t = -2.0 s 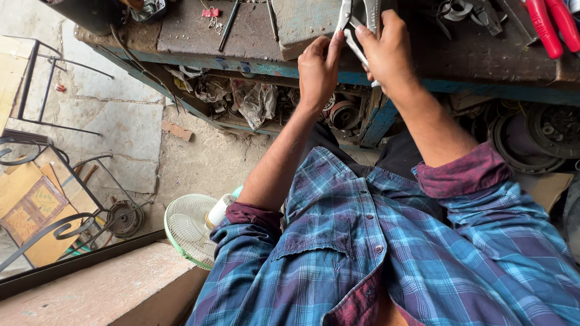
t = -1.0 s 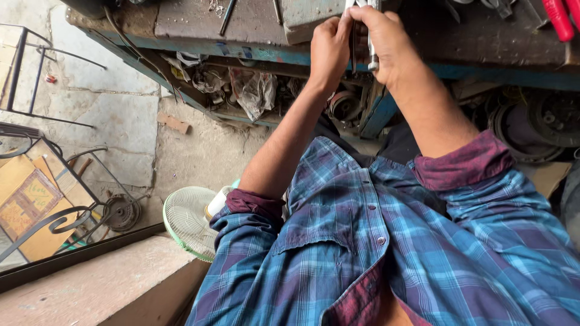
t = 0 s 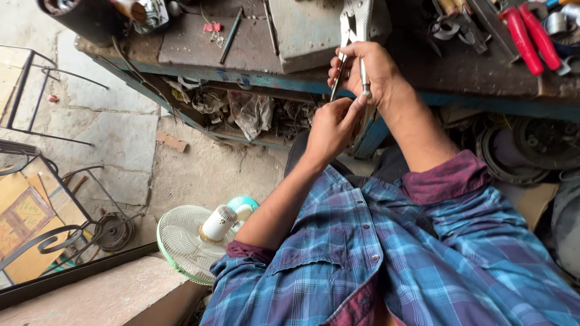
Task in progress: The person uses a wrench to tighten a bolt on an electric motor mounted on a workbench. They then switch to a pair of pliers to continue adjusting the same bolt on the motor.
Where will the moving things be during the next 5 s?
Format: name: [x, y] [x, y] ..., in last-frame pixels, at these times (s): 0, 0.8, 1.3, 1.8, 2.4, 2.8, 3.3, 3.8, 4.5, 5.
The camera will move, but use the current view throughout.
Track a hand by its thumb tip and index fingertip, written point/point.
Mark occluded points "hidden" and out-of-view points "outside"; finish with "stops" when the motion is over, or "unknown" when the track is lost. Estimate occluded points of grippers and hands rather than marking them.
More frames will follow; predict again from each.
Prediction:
silver locking pliers: [357, 34] [357, 30] [356, 32] [351, 39] [356, 46] [354, 52] [358, 60] [355, 72] [355, 68] [353, 64]
left hand: [364, 96]/[356, 120] [370, 85]/[358, 99] [364, 82]/[364, 104] [361, 82]/[364, 102] [359, 84]/[350, 96] [376, 58]/[338, 67] [379, 48]/[352, 76] [355, 48]/[344, 73] [362, 33]/[350, 59] [363, 24]/[354, 50]
right hand: [345, 46]/[338, 49] [347, 38]/[341, 46] [340, 43]/[337, 54] [341, 39]/[337, 52] [343, 36]/[341, 49] [351, 32]/[342, 53] [347, 35]/[340, 55] [349, 37]/[342, 58] [347, 41]/[349, 60] [338, 38]/[345, 57]

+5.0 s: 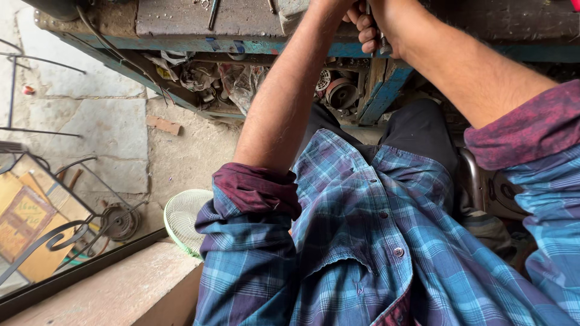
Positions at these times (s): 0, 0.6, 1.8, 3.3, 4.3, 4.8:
silver locking pliers: [374, 20] [387, 28] [382, 8] outside outside [393, 0]
left hand: outside/[372, 4] outside/[369, 12] [394, 36]/[391, 71] [367, 35]/[355, 69] [370, 23]/[366, 58] [411, 38]/[359, 39]
right hand: outside/[366, 11] outside/[374, 19] outside/[365, 3] outside outside outside

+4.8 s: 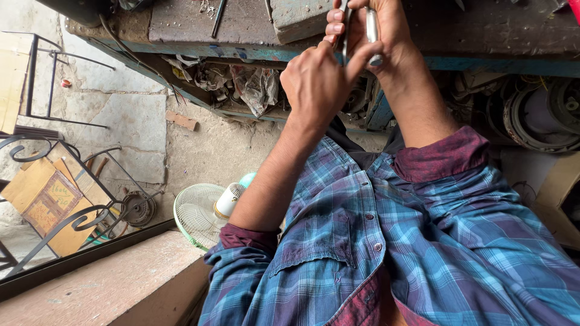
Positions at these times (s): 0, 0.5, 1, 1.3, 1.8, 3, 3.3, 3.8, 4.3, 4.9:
silver locking pliers: [364, 14] [359, 17] [359, 16] [360, 14] [361, 18] outside outside outside outside [361, 1]
left hand: [377, 52]/[332, 50] [387, 47]/[336, 55] [386, 47]/[333, 24] [386, 46]/[343, 24] [379, 46]/[347, 33] [375, 54]/[355, 68] [358, 38]/[354, 59] [315, 35]/[313, 55] [316, 32]/[320, 44] [352, 37]/[335, 46]
right hand: outside/[339, 3] outside/[341, 0] outside outside/[346, 0] outside [358, 5]/[348, 11] [353, 6]/[343, 9] [359, 6]/[358, 3] [356, 9]/[350, 7] [366, 27]/[370, 38]

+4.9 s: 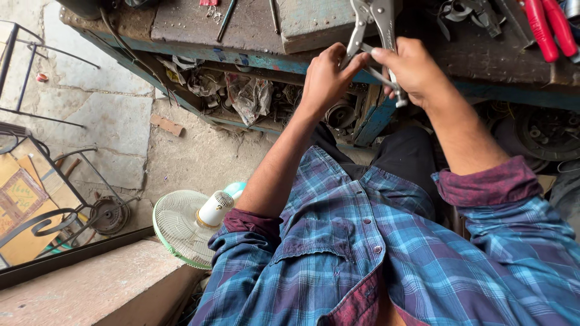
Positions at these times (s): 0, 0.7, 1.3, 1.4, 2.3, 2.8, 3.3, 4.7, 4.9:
silver locking pliers: [374, 29] [367, 15] [365, 18] [364, 18] [363, 21] [362, 26] [364, 29] [365, 26] [381, 35]
left hand: [364, 59]/[346, 66] [337, 44]/[320, 57] [340, 40]/[330, 57] [345, 41]/[340, 57] [359, 42]/[350, 46] [381, 71]/[334, 67] [390, 75]/[340, 57] [380, 75]/[358, 75] [391, 69]/[374, 70]
right hand: [376, 52]/[378, 61] [369, 22]/[373, 34] [364, 20]/[369, 32] [362, 18]/[363, 28] [357, 23]/[340, 28] [355, 11]/[344, 23] [356, 14]/[348, 24] [353, 18]/[358, 30] [365, 14]/[371, 26]

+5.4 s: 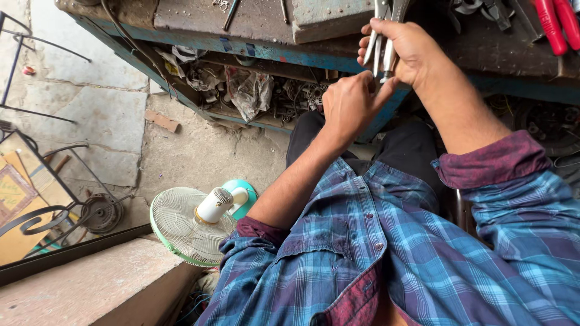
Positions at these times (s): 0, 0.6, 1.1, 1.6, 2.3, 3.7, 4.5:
silver locking pliers: [385, 20] [385, 27] [381, 17] [384, 16] [388, 136] [399, 134] [376, 143]
left hand: [395, 83]/[368, 96] [365, 58]/[357, 66] [326, 44]/[323, 53] [366, 36]/[346, 39] [381, 148]/[380, 142] [401, 133]/[403, 119] [372, 159]/[367, 144]
right hand: [374, 21]/[365, 31] [373, 34]/[364, 41] [376, 34]/[376, 42] [375, 42]/[373, 41] [383, 151]/[389, 142] [400, 159]/[405, 140] [377, 169]/[382, 158]

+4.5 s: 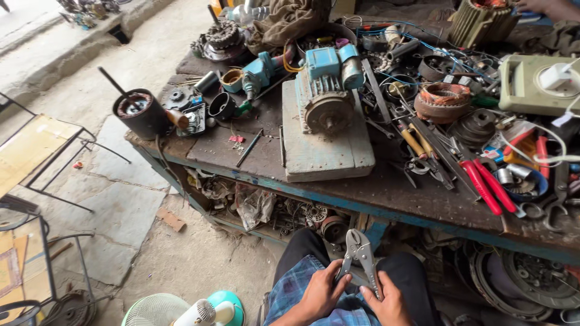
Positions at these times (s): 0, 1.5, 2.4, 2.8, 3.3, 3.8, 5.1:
silver locking pliers: [359, 261] [373, 242] [356, 167] [350, 164] [348, 162] [344, 157] [342, 161]
left hand: [350, 276]/[346, 262] [352, 265]/[355, 233] [340, 187]/[335, 169] [338, 180]/[332, 171] [332, 178]/[329, 166] [334, 173]/[328, 162] [328, 179]/[327, 175]
right hand: [364, 289]/[369, 277] [369, 266]/[375, 259] [361, 179]/[366, 172] [353, 172]/[360, 165] [347, 177]/[361, 160] [340, 169]/[352, 158] [345, 173]/[348, 176]

